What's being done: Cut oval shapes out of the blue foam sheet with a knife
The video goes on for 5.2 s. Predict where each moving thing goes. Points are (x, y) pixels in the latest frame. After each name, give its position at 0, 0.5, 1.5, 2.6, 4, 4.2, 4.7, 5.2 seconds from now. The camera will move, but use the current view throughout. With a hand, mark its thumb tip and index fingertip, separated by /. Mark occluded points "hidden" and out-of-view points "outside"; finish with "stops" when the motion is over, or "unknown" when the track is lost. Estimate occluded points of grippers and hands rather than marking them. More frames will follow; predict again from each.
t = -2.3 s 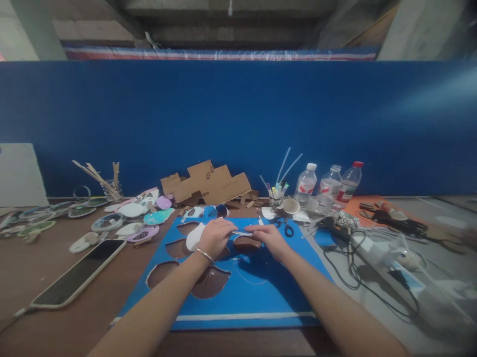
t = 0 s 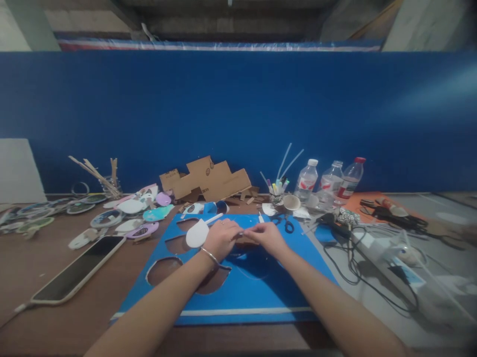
left hand: (241, 233)/(244, 235) (238, 231)/(243, 233) (244, 234)/(238, 212) (242, 230)/(240, 216) (240, 231)/(238, 233) (240, 232)/(238, 234) (243, 231)/(242, 233) (247, 229)/(246, 239)
right hand: (244, 233)/(248, 237) (249, 231)/(251, 239) (251, 225)/(251, 230) (243, 241)/(247, 213) (241, 241)/(241, 219) (241, 243)/(242, 220) (240, 248)/(246, 220) (240, 247)/(245, 217)

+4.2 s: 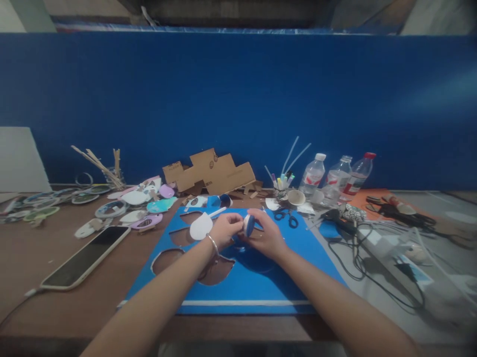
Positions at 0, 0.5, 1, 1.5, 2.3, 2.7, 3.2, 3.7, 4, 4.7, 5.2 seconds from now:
teardrop foam cutout: (248, 225) (251, 224) (250, 225) (253, 225) (247, 216) (204, 198) (248, 222) (250, 218) (253, 221) (246, 221) (247, 223)
blue peeled backing film: hidden hidden hidden hidden (271, 215) (295, 200) (257, 222) hidden hidden hidden hidden
left hand: (245, 225)/(243, 228) (248, 224)/(247, 227) (253, 223)/(250, 233) (252, 221)/(255, 229) (242, 214)/(248, 215) (206, 197)/(210, 198) (251, 225)/(250, 214) (246, 223)/(245, 220) (252, 230)/(252, 221) (251, 233)/(249, 209) (254, 236)/(251, 211)
right hand: (245, 236)/(247, 213) (245, 241)/(251, 214) (245, 240)/(250, 211) (249, 241)/(254, 211) (266, 225)/(270, 203) (310, 198)/(297, 190) (248, 237)/(252, 208) (264, 213)/(263, 208) (261, 217)/(258, 212) (260, 218)/(261, 222) (262, 221)/(263, 222)

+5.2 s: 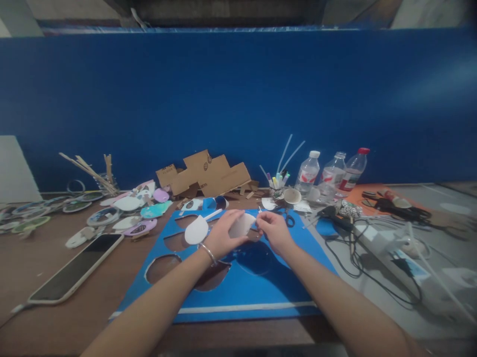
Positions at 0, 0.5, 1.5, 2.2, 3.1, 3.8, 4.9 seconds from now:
teardrop foam cutout: (241, 225) (240, 224) (248, 223) (241, 227) (238, 220) (236, 213) (241, 229)
blue peeled backing film: hidden hidden hidden hidden (255, 219) (284, 211) (302, 225)
white utility knife: (261, 211) (261, 211) (261, 211) (261, 211) (261, 211) (261, 211) (260, 222)
left hand: (249, 238)/(246, 213) (248, 235)/(245, 213) (249, 236)/(248, 215) (243, 225)/(245, 226) (234, 217)/(231, 220) (227, 212)/(223, 214) (236, 220)/(233, 216)
right hand: (257, 223)/(258, 224) (257, 217)/(258, 226) (253, 219)/(249, 233) (243, 228)/(245, 241) (271, 210)/(269, 219) (291, 200)/(293, 208) (261, 216)/(262, 221)

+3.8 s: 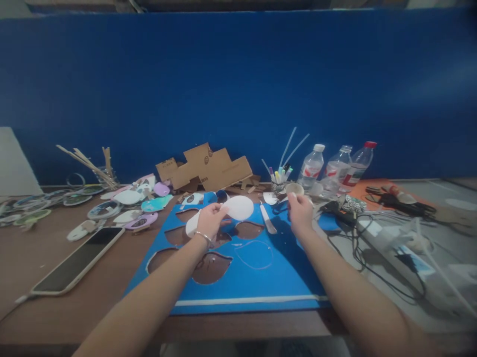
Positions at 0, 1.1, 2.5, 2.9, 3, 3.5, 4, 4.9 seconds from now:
teardrop foam cutout: (238, 207) (243, 223) (227, 230) stops
blue peeled backing film: (286, 205) (304, 220) stops
white utility knife: (268, 219) (265, 218) (249, 221) (246, 228) stops
left hand: (228, 206)/(225, 208) (237, 214)/(234, 210) (230, 208)/(232, 223) stops
right hand: (294, 194)/(296, 203) (263, 210)/(263, 215) (254, 225)/(257, 227) (253, 230)/(252, 231) (253, 230)/(251, 230) (255, 231)/(254, 230) (255, 231)/(256, 233) (256, 230)/(253, 230)

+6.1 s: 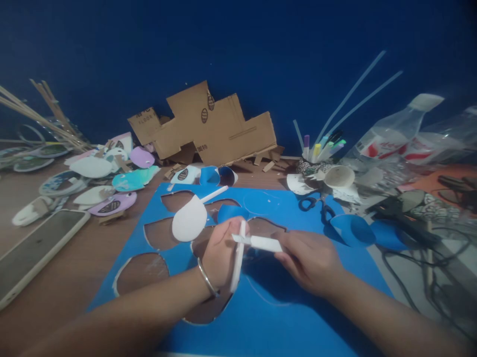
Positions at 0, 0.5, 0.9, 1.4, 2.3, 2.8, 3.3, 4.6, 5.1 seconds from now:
white utility knife: (265, 243) (265, 242) (267, 243) (270, 241) (270, 239) (268, 253) (267, 251) (267, 247) (268, 245)
right hand: (280, 254)/(275, 246) (279, 252)/(274, 245) (282, 252)/(275, 245) (284, 252)/(276, 245) (285, 248)/(278, 244) (283, 262)/(277, 258) (283, 261)/(278, 256) (282, 257)/(275, 245) (281, 256)/(276, 245)

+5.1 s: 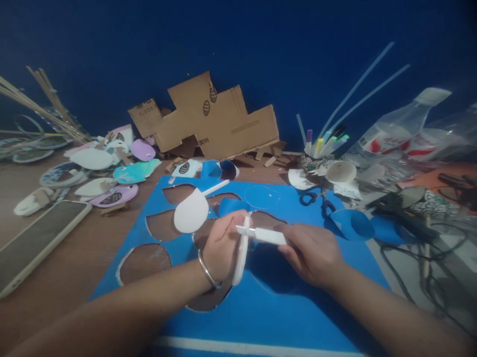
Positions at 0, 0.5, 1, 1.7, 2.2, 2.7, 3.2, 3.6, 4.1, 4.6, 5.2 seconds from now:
teardrop foam cutout: (241, 251) (240, 251) (258, 247) (257, 243) (257, 238) (261, 223) (233, 218) (229, 227) (238, 226) (261, 217) (260, 220)
white utility knife: (269, 236) (274, 230) (290, 207) (283, 212) (300, 200) (291, 209) (296, 201) (295, 202) (294, 202) (290, 211) (286, 215)
left hand: (244, 211)/(247, 237) (242, 212)/(247, 236) (259, 226)/(263, 223) (258, 224)/(258, 215) (256, 220)/(254, 211) (260, 220)/(247, 206) (242, 205)/(245, 200) (202, 192)/(246, 206) (219, 191)/(247, 200) (250, 209)/(246, 195) (246, 208)/(236, 190)
right hand: (282, 247)/(277, 237) (286, 240)/(279, 232) (275, 223)/(273, 215) (269, 232)/(274, 226) (285, 211)/(284, 214) (277, 222)/(279, 226) (291, 209)/(281, 215) (290, 210)/(280, 217) (288, 212)/(280, 219) (272, 230)/(272, 226) (272, 230)/(270, 225)

